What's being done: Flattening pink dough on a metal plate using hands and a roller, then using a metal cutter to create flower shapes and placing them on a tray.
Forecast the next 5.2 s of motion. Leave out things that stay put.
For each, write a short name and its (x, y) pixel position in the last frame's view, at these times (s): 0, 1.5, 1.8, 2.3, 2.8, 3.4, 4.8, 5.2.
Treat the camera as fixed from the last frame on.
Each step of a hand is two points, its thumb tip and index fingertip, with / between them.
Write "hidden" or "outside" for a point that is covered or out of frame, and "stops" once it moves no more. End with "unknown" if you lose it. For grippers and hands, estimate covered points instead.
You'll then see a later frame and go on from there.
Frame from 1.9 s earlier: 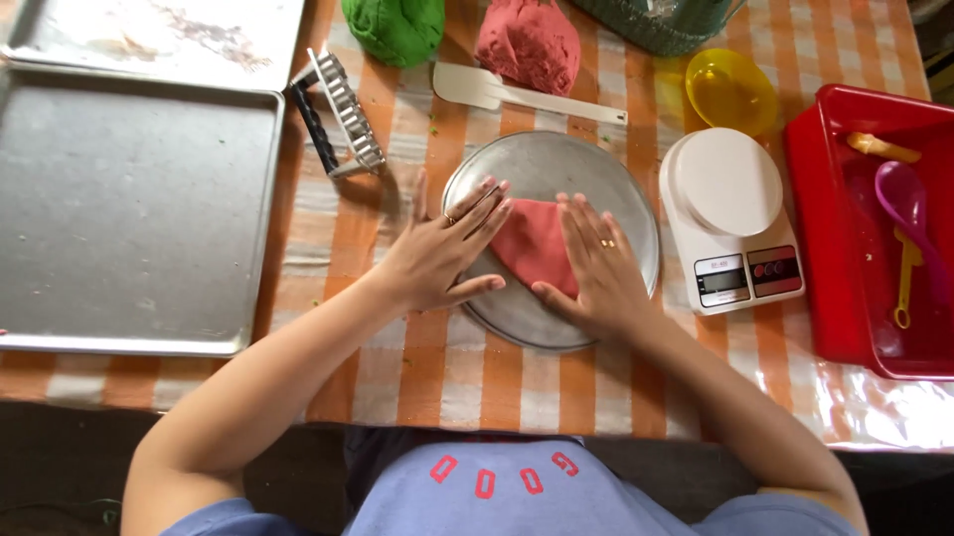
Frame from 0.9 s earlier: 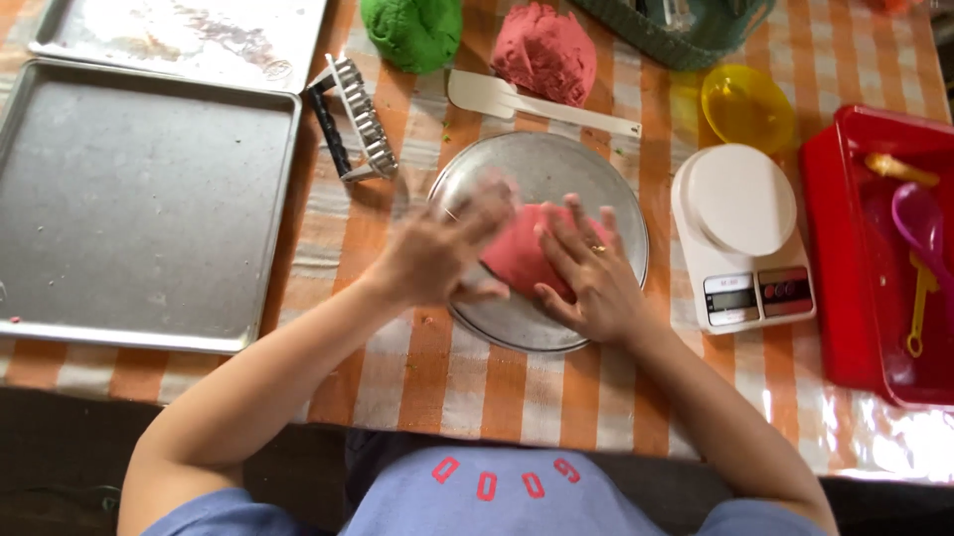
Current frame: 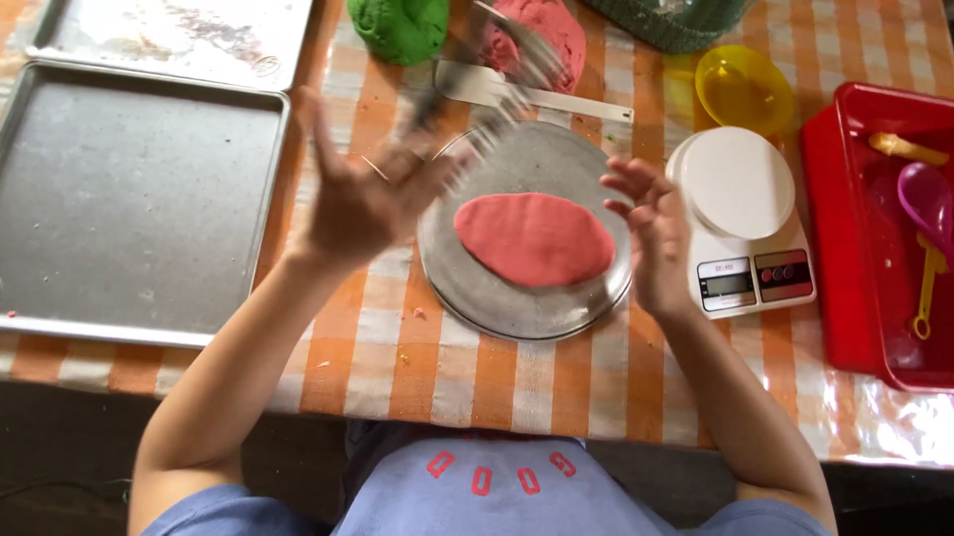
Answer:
metal cutter with black handle: (484, 86) (544, 229) (545, 231) (555, 239) (545, 237) stops
left hand: (439, 165)/(465, 152) (490, 215)/(493, 196) (492, 220)/(496, 196) (567, 136)/(604, 104) (532, 156)/(569, 141) (533, 153)/(558, 145) (526, 159)/(532, 163) (525, 162)/(530, 165)
right hand: (641, 211)/(633, 167) (594, 238)/(602, 216) (591, 244)/(599, 218) (617, 135)/(595, 145) (565, 161)/(572, 189) (562, 173)/(578, 199) (562, 178)/(576, 202) (563, 181)/(576, 205)

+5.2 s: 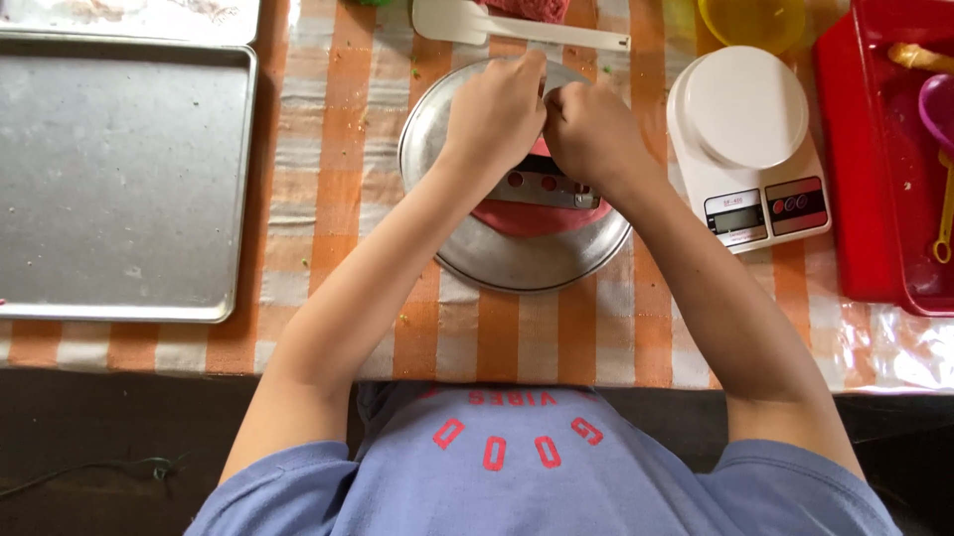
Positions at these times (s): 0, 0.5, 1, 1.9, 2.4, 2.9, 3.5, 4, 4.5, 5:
metal cutter with black handle: (537, 182) (537, 177) (538, 169) (528, 175) (507, 167) (502, 175) (502, 175) (504, 176) (500, 177) (507, 176)
left hand: (515, 96)/(521, 99) (519, 99)/(523, 108) (528, 94)/(529, 99) outside outside outside (479, 144)/(472, 137) (474, 150)/(465, 146) (452, 127)/(460, 139) (461, 132)/(487, 150)
right hand: (558, 115)/(573, 139) (553, 108)/(569, 140) (552, 99)/(570, 133) (584, 60)/(570, 87) (416, 99)/outside outside (502, 92)/(500, 88) (494, 85)/(525, 135) (507, 112)/(533, 137) (523, 131)/(535, 140)

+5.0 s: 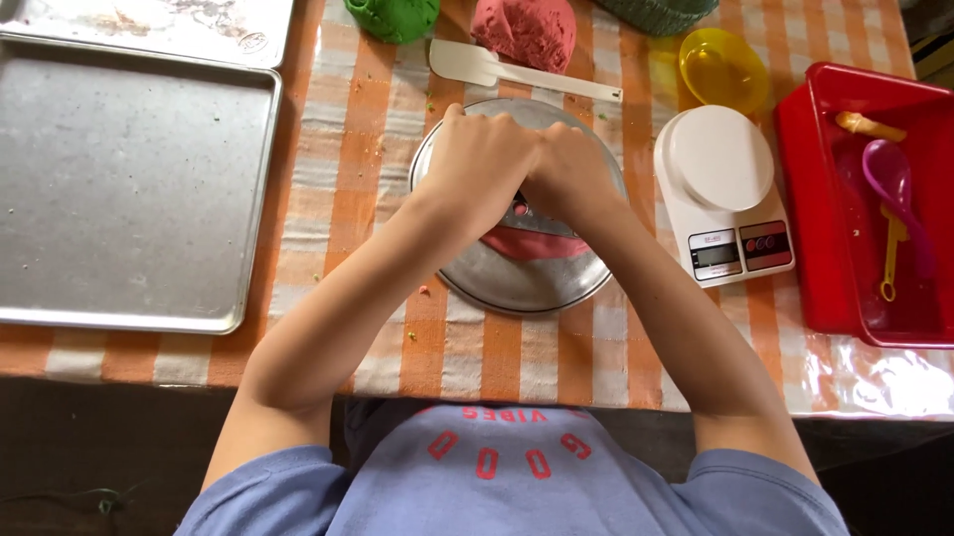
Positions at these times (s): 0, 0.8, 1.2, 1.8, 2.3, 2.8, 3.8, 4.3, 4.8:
metal cutter with black handle: (528, 210) (541, 205) (537, 198) (546, 205) (541, 202) (538, 201) (537, 207) stops
left hand: (483, 168)/(506, 186) (484, 171)/(500, 182) (482, 167)/(495, 185) (474, 159)/(495, 172) (459, 171)/(441, 169) (451, 179)/(443, 175) (423, 159)/(432, 164) (419, 167)/(427, 164) (451, 191)/(434, 180)
right hand: (535, 170)/(547, 179) (522, 148)/(540, 165) (564, 206)/(550, 203) (567, 206)/(558, 188) (569, 207)/(559, 194) (536, 206)/(534, 181) (477, 172)/(490, 186) stops

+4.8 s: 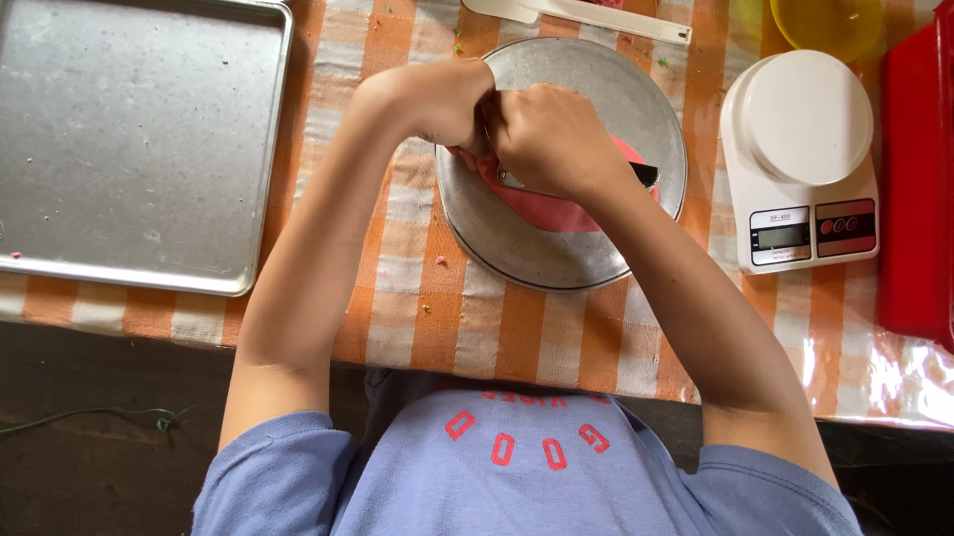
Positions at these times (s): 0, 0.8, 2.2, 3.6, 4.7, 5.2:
metal cutter with black handle: (572, 176) (573, 179) (607, 166) (578, 164) stops
small pink dough scrap: hidden hidden (521, 94) (834, 109) stops
long pink dough strip: hidden hidden hidden (570, 207) (593, 211) (599, 211)
left hand: (472, 150)/(452, 136) (470, 149)/(475, 144) (563, 75)/(554, 60) (469, 214)/(468, 167) (531, 186)/(525, 203) (537, 209)/(532, 216)
right hand: (500, 121)/(517, 147) (502, 121)/(525, 149) (540, 120)/(569, 20) (547, 152)/(546, 135) (551, 158)/(544, 150) (542, 155)/(534, 139)

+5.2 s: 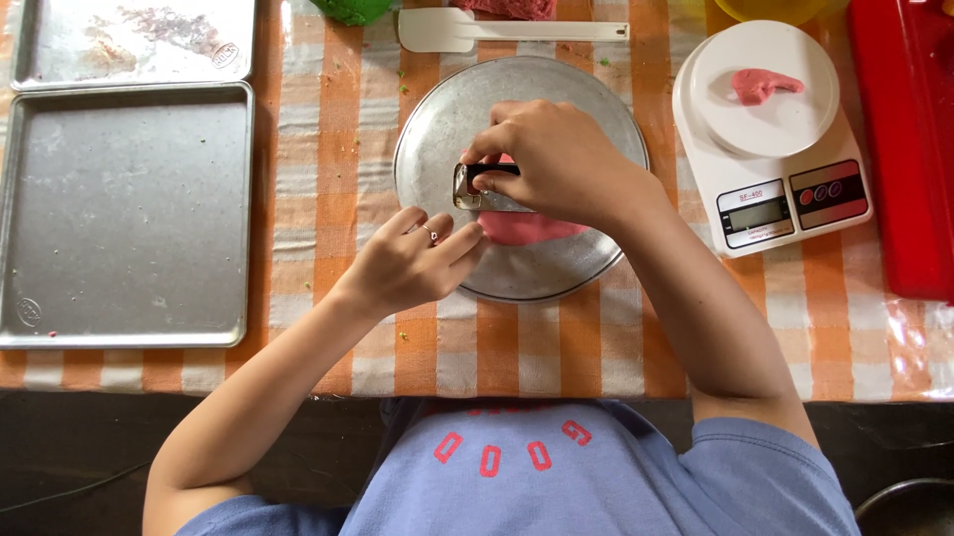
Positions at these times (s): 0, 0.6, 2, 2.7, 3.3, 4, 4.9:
long pink dough strip: (525, 228) (523, 230) (542, 246) (552, 251) (574, 273) (592, 321) (576, 364)
left hand: (472, 233)/(473, 240) (495, 243)/(481, 245) (532, 281)/(540, 246) (531, 264)/(546, 246) (579, 313)/(568, 286) (589, 377)/(580, 361) (537, 414)/(534, 394)

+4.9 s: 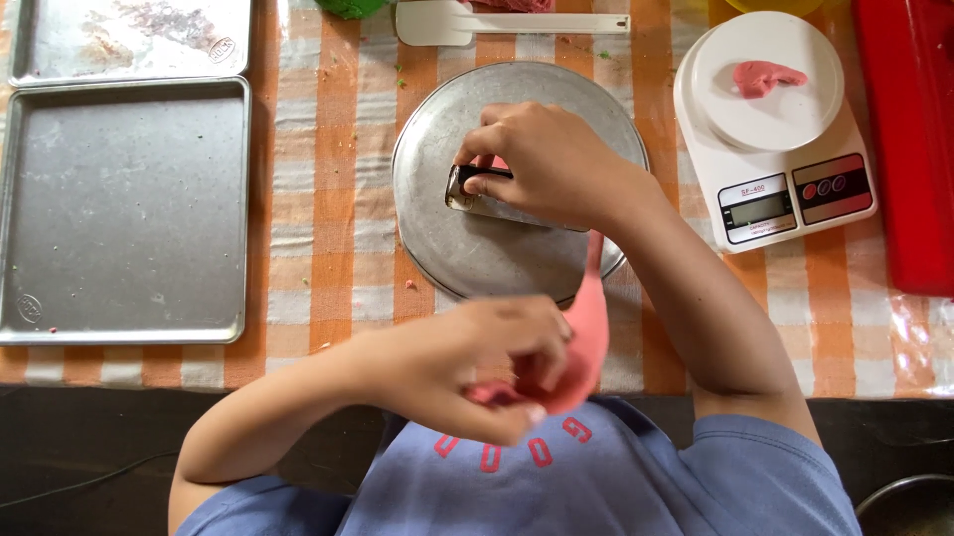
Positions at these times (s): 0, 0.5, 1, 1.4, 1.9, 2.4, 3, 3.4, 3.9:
flattened pink dough: (501, 162) (501, 162) (501, 162) (501, 162) (501, 162) (501, 162) (501, 162) (550, 172) (562, 174)
long pink dough strip: (574, 357) (376, 332) (521, 53) (759, 0) (835, 67) (785, 60) (771, 68) stops
left hand: (534, 408)/(531, 388) (316, 405)/(313, 349) (513, 135)/(472, 112) (519, 136)/(511, 129) (462, 186)/(467, 210) (455, 174)/(467, 207) (445, 174)/(476, 203) (488, 184)/(489, 182) (472, 165)/(476, 190)
right hand: (470, 188)/(464, 176) (470, 186)/(461, 173) (537, 244)/outside (717, 26)/(738, 18) (820, 65)/(828, 56) (777, 80)/(804, 38) (719, 192)/(743, 95) (588, 226)/(608, 174) (602, 193)/(606, 179)

